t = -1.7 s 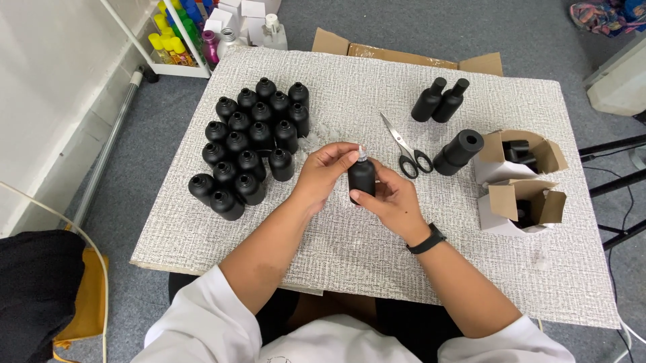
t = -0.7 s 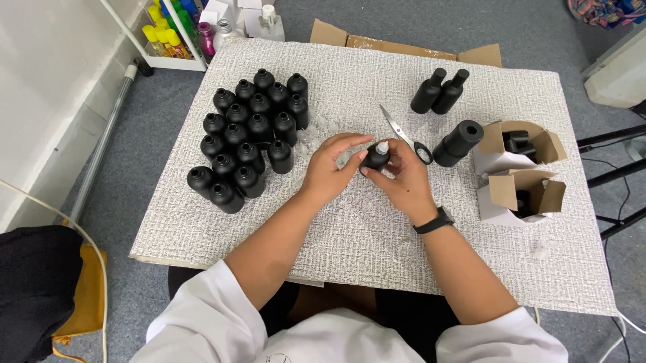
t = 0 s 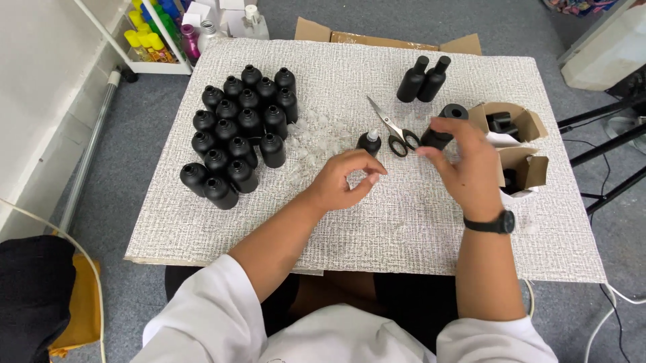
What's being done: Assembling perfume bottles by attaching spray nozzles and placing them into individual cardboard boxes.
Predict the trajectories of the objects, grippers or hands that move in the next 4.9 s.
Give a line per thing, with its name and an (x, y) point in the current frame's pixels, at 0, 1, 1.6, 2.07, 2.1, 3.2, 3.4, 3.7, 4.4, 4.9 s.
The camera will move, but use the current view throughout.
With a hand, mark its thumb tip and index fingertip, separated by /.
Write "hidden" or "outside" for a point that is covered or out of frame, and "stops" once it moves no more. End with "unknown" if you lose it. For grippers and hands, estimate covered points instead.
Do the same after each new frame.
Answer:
open white cardboard box of small black parts: (519, 173) (417, 180) (404, 187) (399, 186) (399, 185) (404, 189) (404, 189) (404, 189) (409, 194) (409, 192)
black nozzle collar ring: hidden hidden hidden hidden hidden (398, 178) (395, 180) (390, 189) (387, 196) (389, 197)
left hand: (377, 175)/(387, 173) (399, 226)/(399, 152) (391, 211)/(389, 169) (392, 214)/(387, 171) (392, 214)/(387, 171) (396, 185)/(400, 166) (392, 188)/(391, 172) (387, 198)/(385, 180) (390, 211)/(392, 190) (390, 210)/(392, 189)
right hand: (415, 151)/(432, 119) (401, 205)/(402, 195) (424, 189)/(421, 182) (404, 196)/(402, 187) (404, 196)/(402, 189) (403, 173)/(406, 172) (416, 171)/(418, 169) (428, 189)/(427, 183) (423, 200)/(422, 194) (416, 200)/(419, 196)

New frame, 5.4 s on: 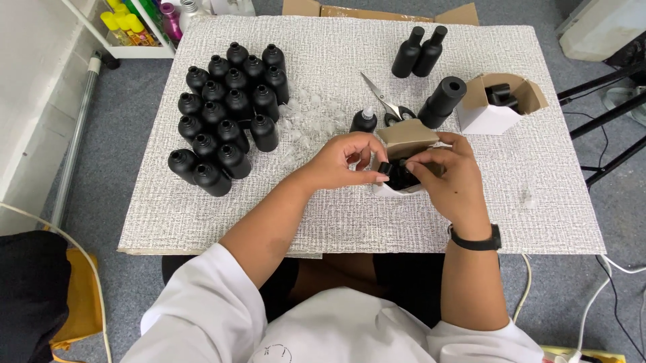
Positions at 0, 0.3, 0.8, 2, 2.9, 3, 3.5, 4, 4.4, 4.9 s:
open white cardboard box of small black parts: (404, 164) (405, 166) (405, 166) (498, 151) stops
black nozzle collar ring: (385, 168) (385, 165) (383, 155) (376, 138) (353, 113) (354, 109) (359, 108) (363, 110) (363, 109) (370, 110)
small black spray button: (404, 164) (420, 161) (418, 155) hidden hidden hidden (378, 118) stops
left hand: (384, 180)/(383, 161) (387, 175)/(383, 164) (389, 167)/(382, 159) (379, 146)/(371, 146) (354, 116)/(349, 111) (357, 113)/(351, 109) (362, 117)/(355, 114) (365, 119)/(358, 117) stops
right hand: (412, 165)/(412, 161) (430, 157)/(426, 156) (425, 156)/(422, 148) (487, 173)/(492, 164) (389, 104)/(386, 97) (387, 112)/(383, 103) (389, 104)/(386, 91) (369, 111)/(365, 97) (369, 113)/(368, 98) (373, 112)/(378, 113)

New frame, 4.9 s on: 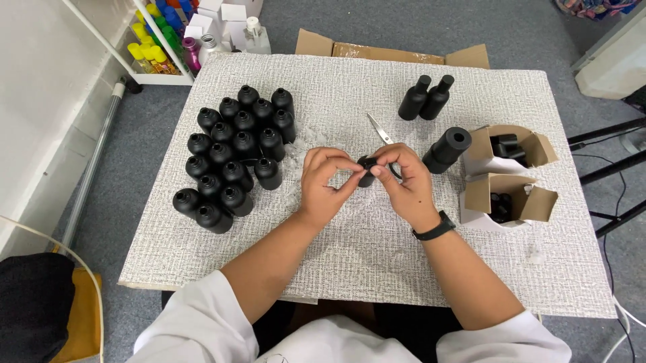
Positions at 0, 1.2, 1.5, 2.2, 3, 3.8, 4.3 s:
black bottle with clear spray nozzle: (365, 177) (341, 154) (344, 173) (347, 169) (344, 166) (336, 167) (336, 169)
black nozzle collar ring: (368, 163) (384, 149) (388, 154) (396, 167) (399, 167) hidden hidden
left hand: (364, 171)/(360, 169) (339, 147)/(347, 144) (354, 161)/(356, 169) (363, 183)/(363, 151) (366, 184)/(361, 149) (355, 172)/(351, 157) (355, 172)/(350, 161)
right hand: (372, 165)/(377, 166) (388, 145)/(391, 151) (393, 159)/(383, 165) (368, 166)/(373, 156) (372, 162)/(373, 153) (360, 166)/(357, 159) (361, 169)/(356, 162)

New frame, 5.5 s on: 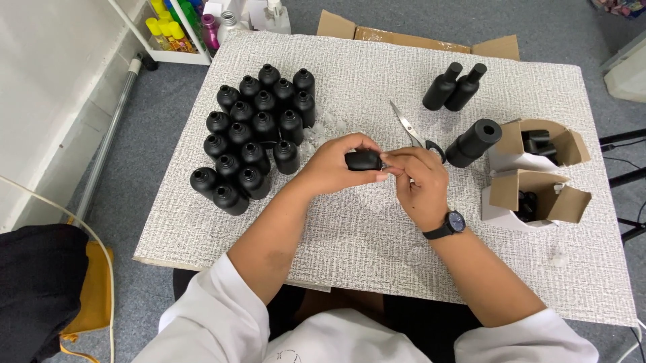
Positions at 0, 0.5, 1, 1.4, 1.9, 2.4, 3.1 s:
black bottle with clear spray nozzle: (363, 160) (364, 164) (359, 159) (358, 163) (351, 160) (348, 158) (361, 155)
left hand: (384, 178)/(380, 155) (385, 156)/(384, 150) (367, 133)/(378, 132) (372, 140)/(379, 137) (362, 129)/(372, 140) (360, 127)/(369, 140) (368, 158)/(374, 143)
right hand: (388, 160)/(382, 158) (392, 154)/(385, 142) (418, 145)/(422, 139) (400, 149)/(401, 141) (398, 147)/(399, 137) (409, 141)/(405, 148) (404, 150)/(405, 127)

